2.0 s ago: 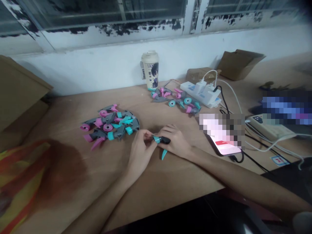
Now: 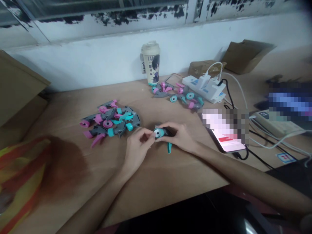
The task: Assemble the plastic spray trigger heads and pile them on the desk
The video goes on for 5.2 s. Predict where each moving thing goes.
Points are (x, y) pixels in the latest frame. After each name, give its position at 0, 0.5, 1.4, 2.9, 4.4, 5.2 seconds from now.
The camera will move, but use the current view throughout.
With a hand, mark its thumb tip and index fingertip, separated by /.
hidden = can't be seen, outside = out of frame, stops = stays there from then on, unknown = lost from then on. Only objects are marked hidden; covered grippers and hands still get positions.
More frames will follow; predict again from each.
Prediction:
left hand: (154, 135)/(154, 140) (156, 136)/(156, 135) (158, 137)/(162, 134) (159, 140)/(154, 131) (105, 116)/(99, 110) (171, 104)/(163, 99)
right hand: (158, 140)/(157, 129) (158, 141)/(158, 131) (161, 134)/(160, 126) (157, 140)/(157, 131) (159, 134)/(159, 123) (164, 129)/(161, 126)

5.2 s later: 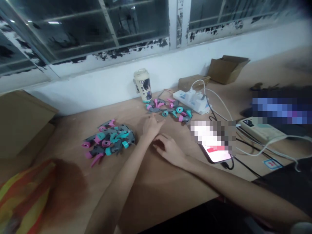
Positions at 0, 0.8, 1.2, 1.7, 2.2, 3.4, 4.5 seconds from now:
teal and gray spray trigger head: (168, 113) (160, 142) (158, 150) (158, 154) (157, 158) (156, 157) (156, 151)
left hand: (162, 120)/(156, 116) (157, 144)/(154, 139) (154, 152)/(152, 148) (152, 156)/(152, 150) (152, 159)/(149, 153) (151, 156)/(149, 153) (146, 149)/(148, 152)
right hand: (156, 146)/(153, 143) (165, 142)/(157, 138) (155, 157)/(151, 148) (152, 162)/(152, 152) (150, 166)/(149, 156) (150, 163)/(149, 155) (151, 156)/(149, 146)

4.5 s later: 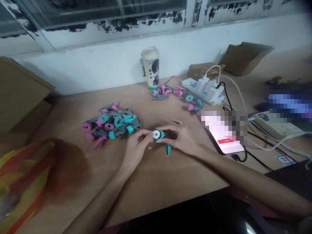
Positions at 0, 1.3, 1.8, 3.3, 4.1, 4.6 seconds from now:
teal and gray spray trigger head: (165, 136) (166, 139) (166, 140) (164, 137) (127, 130) (121, 132)
left hand: (153, 134)/(155, 137) (155, 140)/(156, 139) (157, 140)/(157, 140) (152, 138)/(154, 137) (159, 145)/(159, 147) (162, 149)/(160, 153)
right hand: (159, 141)/(157, 131) (159, 141)/(157, 135) (160, 140)/(155, 134) (158, 141)/(158, 131) (122, 121)/(127, 118) (116, 125)/(124, 115)

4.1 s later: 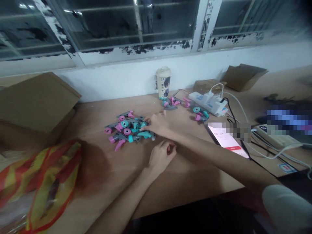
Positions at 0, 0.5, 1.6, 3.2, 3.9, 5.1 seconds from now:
bunch of pink and teal spray heads: (185, 107) (185, 107) (184, 107) hidden (179, 112) (183, 113)
left hand: (174, 148)/(173, 150) (176, 152)/(174, 156) (174, 148)/(173, 150) (171, 142)/(169, 142) (169, 138)/(168, 138) (169, 139)/(169, 139)
right hand: (142, 126)/(145, 123) (135, 130)/(141, 121) (169, 107)/(171, 106) unknown

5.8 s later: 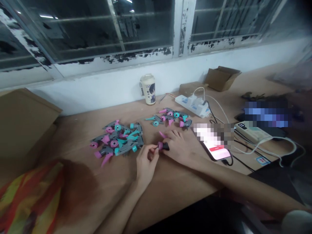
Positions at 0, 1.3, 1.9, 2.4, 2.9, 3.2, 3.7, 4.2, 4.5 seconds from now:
pink and gray spray trigger head: (164, 144) (166, 153) (165, 152) stops
left hand: (157, 150)/(158, 149) (163, 158)/(164, 155) (163, 155)/(158, 153) (165, 158)/(158, 154) (164, 157)/(160, 153) (165, 156)/(159, 152) (164, 152)/(162, 153) (163, 152)/(162, 151) (161, 153)/(162, 152)
right hand: (160, 148)/(162, 143) (162, 165)/(162, 155) (161, 162)/(160, 153) (162, 163)/(161, 154) (162, 160)/(162, 153) (162, 160)/(161, 152) (163, 157)/(160, 150) stops

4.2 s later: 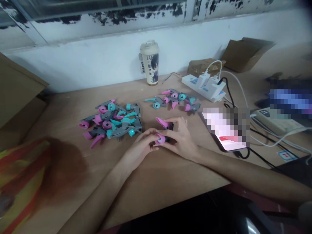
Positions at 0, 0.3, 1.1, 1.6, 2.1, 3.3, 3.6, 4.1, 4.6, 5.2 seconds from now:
right hand: (159, 141)/(157, 134) (158, 142)/(155, 135) (160, 138)/(158, 132) (161, 134)/(162, 127) (162, 135)/(161, 128) (160, 136)/(160, 129) (160, 139)/(160, 130) (159, 140)/(159, 131) (159, 140)/(159, 132) (158, 145)/(160, 136)

